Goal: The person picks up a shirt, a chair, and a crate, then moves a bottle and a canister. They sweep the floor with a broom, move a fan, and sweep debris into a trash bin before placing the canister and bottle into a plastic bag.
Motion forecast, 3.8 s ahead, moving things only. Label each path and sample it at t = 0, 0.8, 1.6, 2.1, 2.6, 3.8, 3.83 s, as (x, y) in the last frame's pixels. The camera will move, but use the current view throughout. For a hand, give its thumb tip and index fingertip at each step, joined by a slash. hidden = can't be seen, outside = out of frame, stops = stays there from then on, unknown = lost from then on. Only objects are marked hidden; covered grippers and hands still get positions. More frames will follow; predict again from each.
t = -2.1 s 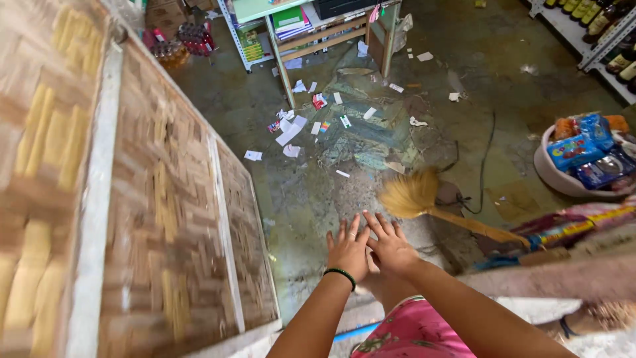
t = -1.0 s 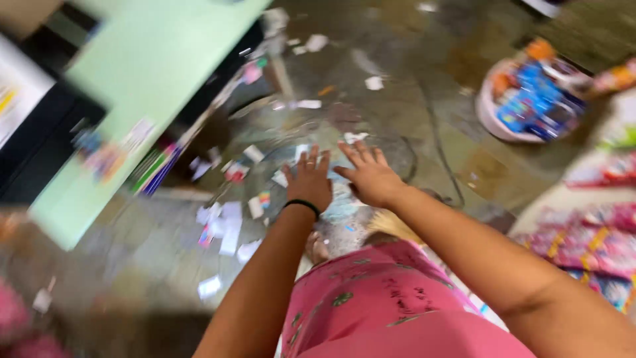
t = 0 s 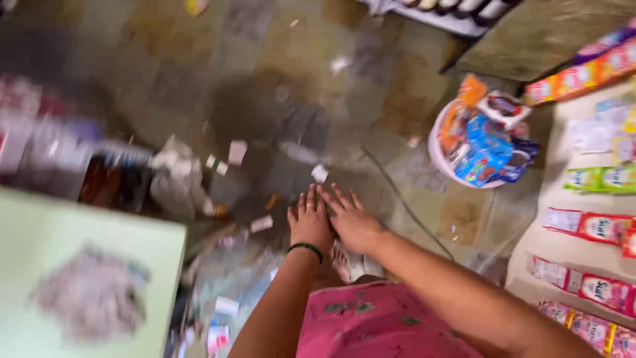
left hand: (332, 229)/(321, 189) (414, 90)/(413, 69) (375, 45)/(359, 25) outside outside outside outside
right hand: (333, 233)/(323, 214) (415, 101)/(410, 83) (378, 45)/(359, 42) outside outside outside outside

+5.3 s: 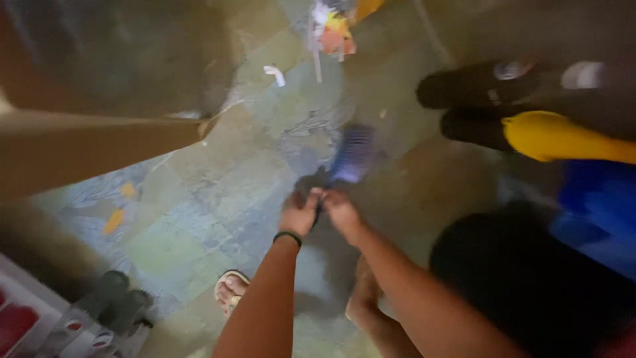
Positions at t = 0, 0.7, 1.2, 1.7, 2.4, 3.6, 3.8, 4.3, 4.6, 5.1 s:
blue hand brush with purple bristles: (343, 169) (346, 184) (354, 197) (368, 206) (307, 206) outside outside outside outside outside
bottle topped with a yellow funnel: (517, 133) (513, 133) (519, 168) (415, 196) (335, 201) outside outside outside outside outside
Pepsi bottle with a white cap: (502, 84) (502, 84) (502, 84) (502, 84) (491, 85) outside outside outside outside outside
left hand: (312, 195)/(298, 192) (357, 208)/(357, 208) (366, 228)/(362, 217) (368, 209)/(380, 218) (309, 198)/(329, 196) outside outside outside outside outside
right hand: (329, 197)/(321, 193) (523, 131)/(533, 130) (533, 169)/(545, 163) (419, 217)/(425, 204) (531, 83)/(587, 78) unknown

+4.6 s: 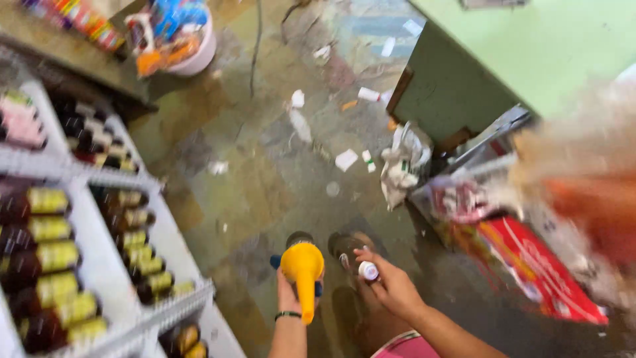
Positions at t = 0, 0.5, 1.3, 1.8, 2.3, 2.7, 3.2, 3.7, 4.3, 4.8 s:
blue hand brush with purple bristles: (278, 264) (245, 103) outside outside outside outside outside outside outside outside
bottle topped with a yellow funnel: (302, 259) (263, 109) outside outside outside outside outside outside outside outside
Pepsi bottle with a white cap: (354, 256) (312, 85) outside outside outside outside outside outside outside outside
left hand: (283, 258)/(305, 254) (247, 104)/(272, 110) outside outside outside outside outside outside outside outside
right hand: (367, 280)/(359, 258) (315, 87)/(305, 67) outside outside outside outside outside outside outside outside

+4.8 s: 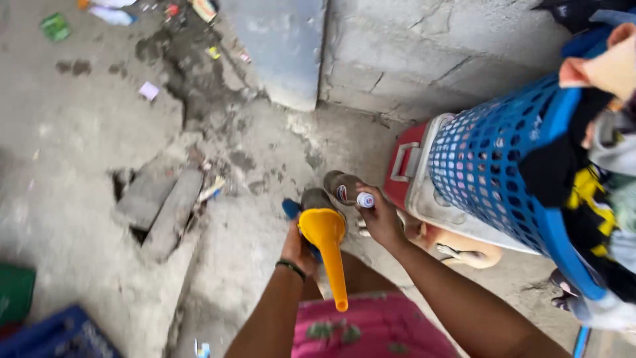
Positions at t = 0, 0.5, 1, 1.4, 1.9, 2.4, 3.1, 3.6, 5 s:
blue hand brush with purple bristles: (294, 212) (329, 132) (347, 115) (345, 109) (342, 113) (343, 121) (353, 128) (377, 184) (578, 306)
bottle topped with a yellow funnel: (321, 221) (345, 146) (361, 122) (363, 114) (361, 106) (361, 106) (361, 106) (361, 106) hidden
Pepsi bottle with a white cap: (347, 191) (366, 136) (379, 110) (386, 110) (386, 110) (386, 110) (386, 110) (386, 110) hidden
left hand: (296, 215)/(323, 218) (332, 139)/(348, 146) (349, 113)/(358, 120) (349, 104)/(356, 114) (344, 121)/(345, 123) (344, 133)/(346, 136) (351, 137)/(354, 142) (353, 216)/(355, 216) outside
right hand: (358, 208)/(361, 192) (368, 143)/(377, 135) (382, 110)/(391, 102) (364, 124)/(366, 119) (360, 126)/(365, 119) (352, 134)/(361, 134) (358, 141)/(360, 139) (348, 218)/(350, 210) outside

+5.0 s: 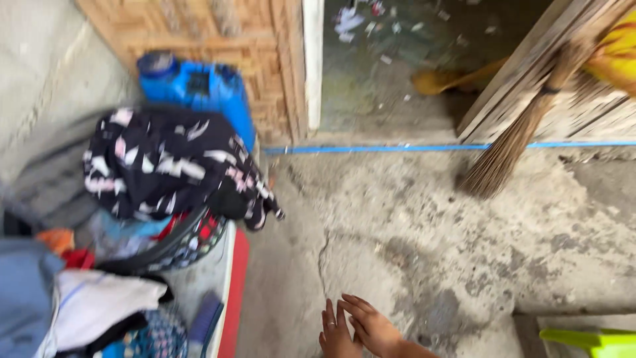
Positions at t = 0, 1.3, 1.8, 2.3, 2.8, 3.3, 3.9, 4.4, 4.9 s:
left hand: (358, 326)/(336, 299) (437, 24)/(432, 8) outside outside outside outside outside outside outside
right hand: (353, 320)/(341, 299) (454, 19)/outside outside outside outside outside outside outside outside

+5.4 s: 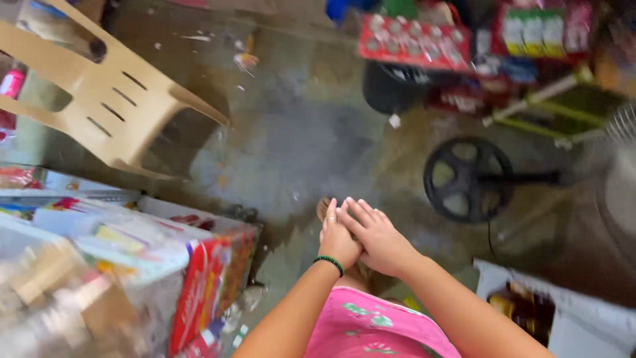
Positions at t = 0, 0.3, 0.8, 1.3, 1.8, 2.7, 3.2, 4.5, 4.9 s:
beige plastic chair: (99, 97) (99, 97) (99, 97) (99, 97) (73, 85) (147, 143) (253, 166) outside outside
left hand: (362, 234)/(348, 202) (327, 150)/(309, 130) (258, 68)/(241, 64) (145, 50)/(147, 55) (41, 26)/(48, 32) (95, 69)/(103, 62) (216, 115)/(205, 103) outside outside
right hand: (364, 253)/(342, 213) (324, 174)/(302, 130) (264, 68)/(226, 45) (147, 45)/(104, 40) outside (38, 39)/(10, 55) (188, 102)/(161, 133) outside outside

